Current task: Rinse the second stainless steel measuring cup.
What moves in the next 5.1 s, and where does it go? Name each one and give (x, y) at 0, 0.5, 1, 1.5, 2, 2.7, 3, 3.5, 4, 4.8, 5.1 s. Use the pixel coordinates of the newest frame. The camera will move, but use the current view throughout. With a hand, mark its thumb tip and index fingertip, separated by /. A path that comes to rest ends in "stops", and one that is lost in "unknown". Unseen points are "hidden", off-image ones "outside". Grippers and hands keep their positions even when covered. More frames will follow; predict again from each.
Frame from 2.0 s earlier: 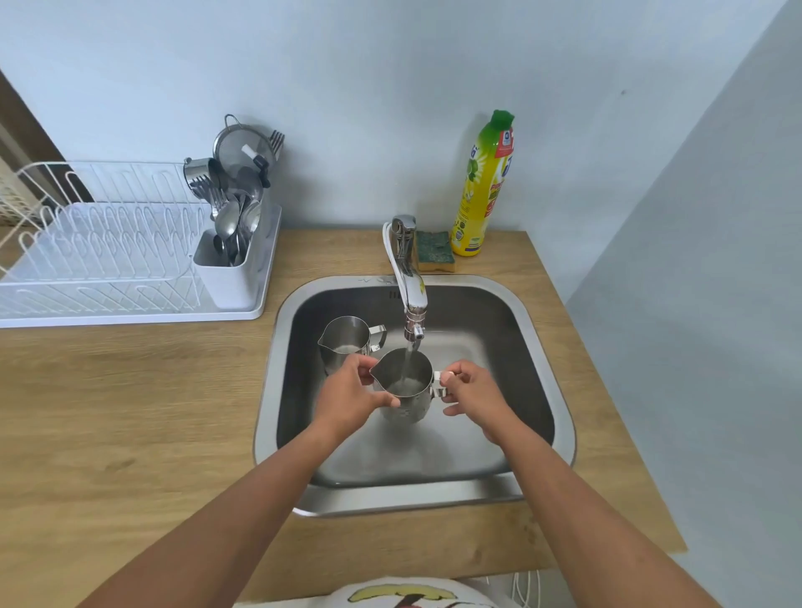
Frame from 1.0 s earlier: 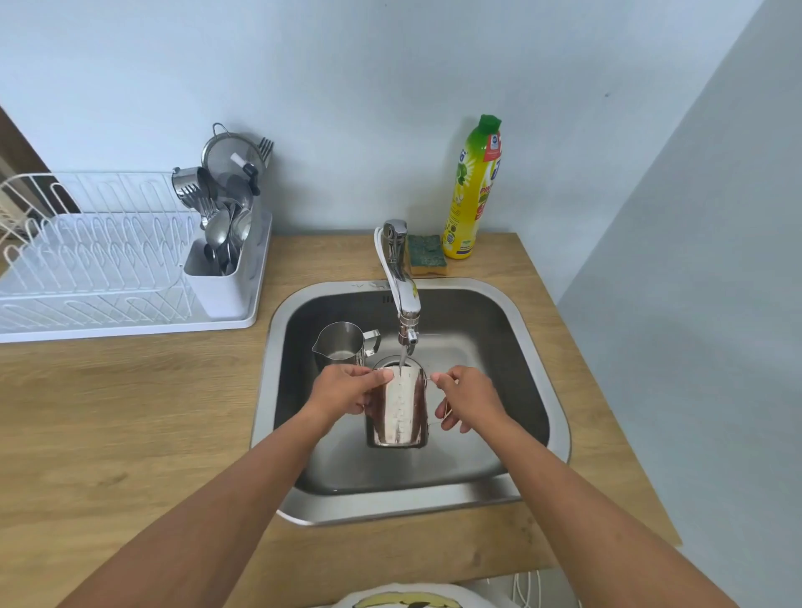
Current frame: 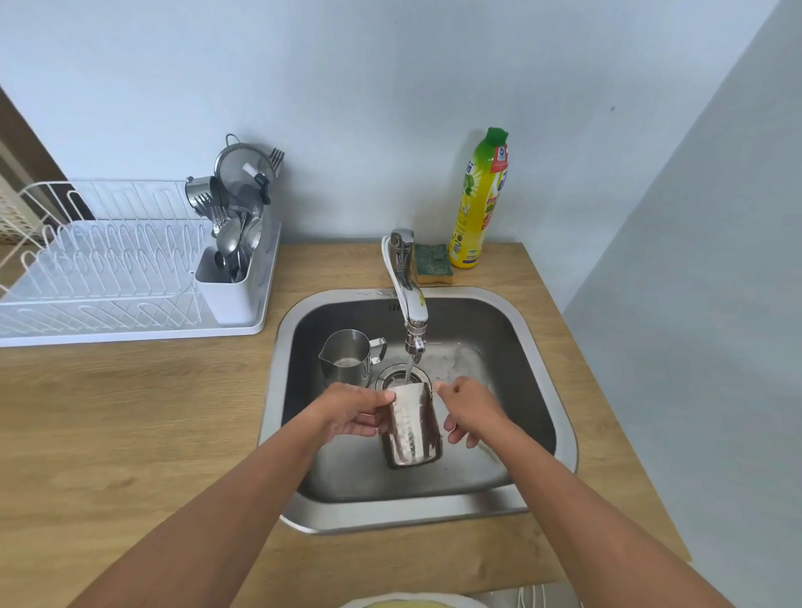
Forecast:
large stainless steel measuring cup: (410, 422) (424, 400) (405, 388) (406, 402) (409, 394) (407, 395) (406, 395) (405, 400) (406, 409) (401, 413) (410, 412)
left hand: (393, 398)/(386, 406) (403, 417)/(390, 388) (408, 388)/(392, 344) (407, 397)/(388, 359) (402, 398)/(385, 362) (396, 393)/(383, 361) (395, 396)/(382, 364) (395, 386)/(382, 362) (390, 377)/(388, 385) (384, 374)/(377, 400) (393, 404)/(384, 385)
right hand: (438, 383)/(444, 401) (449, 376)/(455, 385) (445, 387)/(437, 395) (445, 388)/(440, 397) (446, 382)/(441, 390) (442, 382)/(440, 389) (444, 382)/(440, 389) (447, 382)/(441, 384) (447, 375)/(444, 390) (441, 377)/(438, 396) (441, 382)/(440, 395)

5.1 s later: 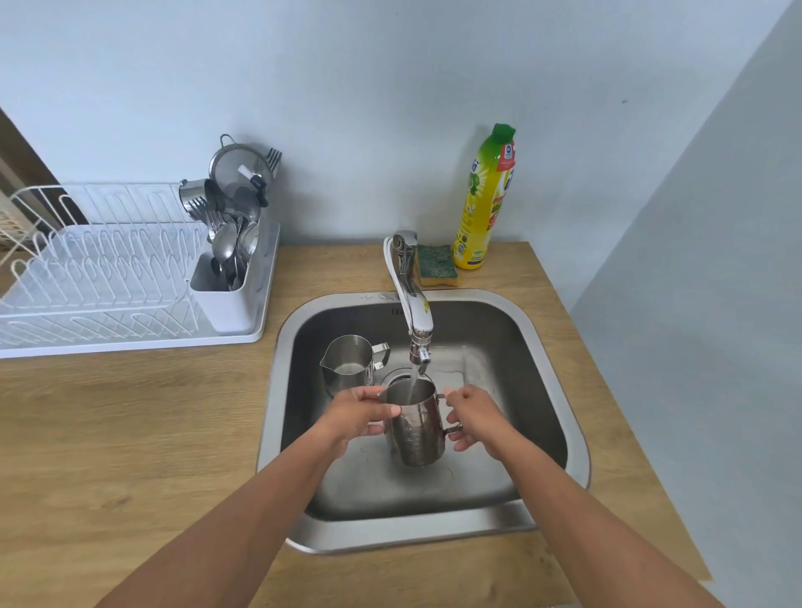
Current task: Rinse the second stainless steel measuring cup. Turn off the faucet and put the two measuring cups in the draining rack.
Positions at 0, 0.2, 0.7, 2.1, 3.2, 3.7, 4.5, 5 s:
large stainless steel measuring cup: (415, 421) (414, 420) (411, 426) (452, 431) (427, 411) (422, 406) (429, 431) (451, 439)
left hand: (398, 413)/(389, 394) (400, 417)/(390, 392) (397, 390)/(392, 403) (404, 370)/(401, 371) (401, 252)/(401, 230) (403, 251)/(416, 230) (384, 279)/(417, 237) (371, 386)/(347, 395)
right hand: (447, 390)/(446, 404) (452, 394)/(447, 405) (449, 393)/(449, 413) (496, 392)/(486, 414) (455, 389)/(450, 400) (452, 399)/(453, 410) (479, 397)/(473, 409) (475, 393)/(467, 407)

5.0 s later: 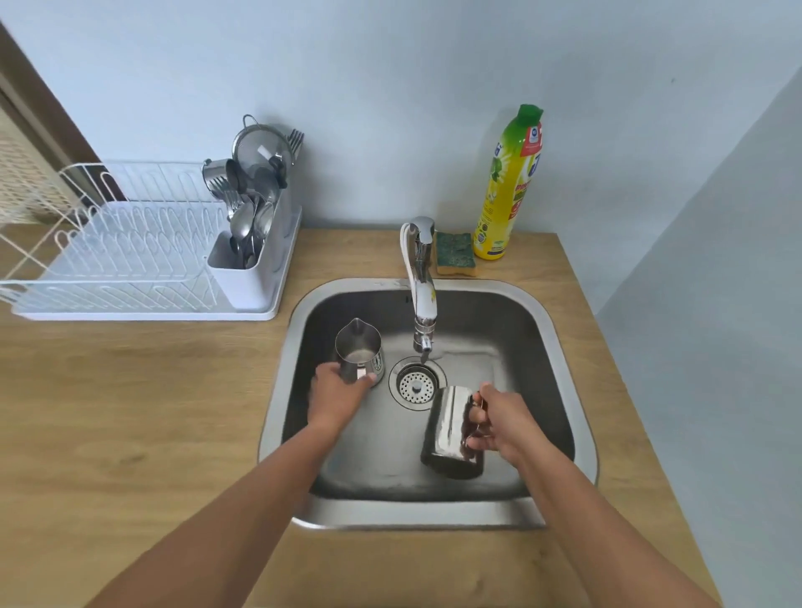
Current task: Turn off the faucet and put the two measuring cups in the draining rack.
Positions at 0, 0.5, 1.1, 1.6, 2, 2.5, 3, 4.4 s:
large stainless steel measuring cup: (452, 431) (474, 401) (470, 369) (457, 383) (466, 419) (404, 444) (112, 272) (131, 233)
small stainless steel measuring cup: (360, 351) (359, 355) (359, 373) (366, 383) (369, 412) (232, 426) outside (50, 225)
left hand: (376, 373)/(352, 380) (365, 384)/(370, 390) (369, 382)/(378, 390) (359, 424)/(363, 421) (347, 394)/(360, 392) (222, 418)/(237, 397) outside (47, 263)/(49, 273)
right hand: (481, 387)/(470, 401) (485, 382)/(473, 396) (449, 399)/(455, 409) (464, 430)/(451, 426) (503, 414)/(490, 425) (458, 461)/(435, 489) (141, 293)/(124, 312) (131, 265)/(130, 266)

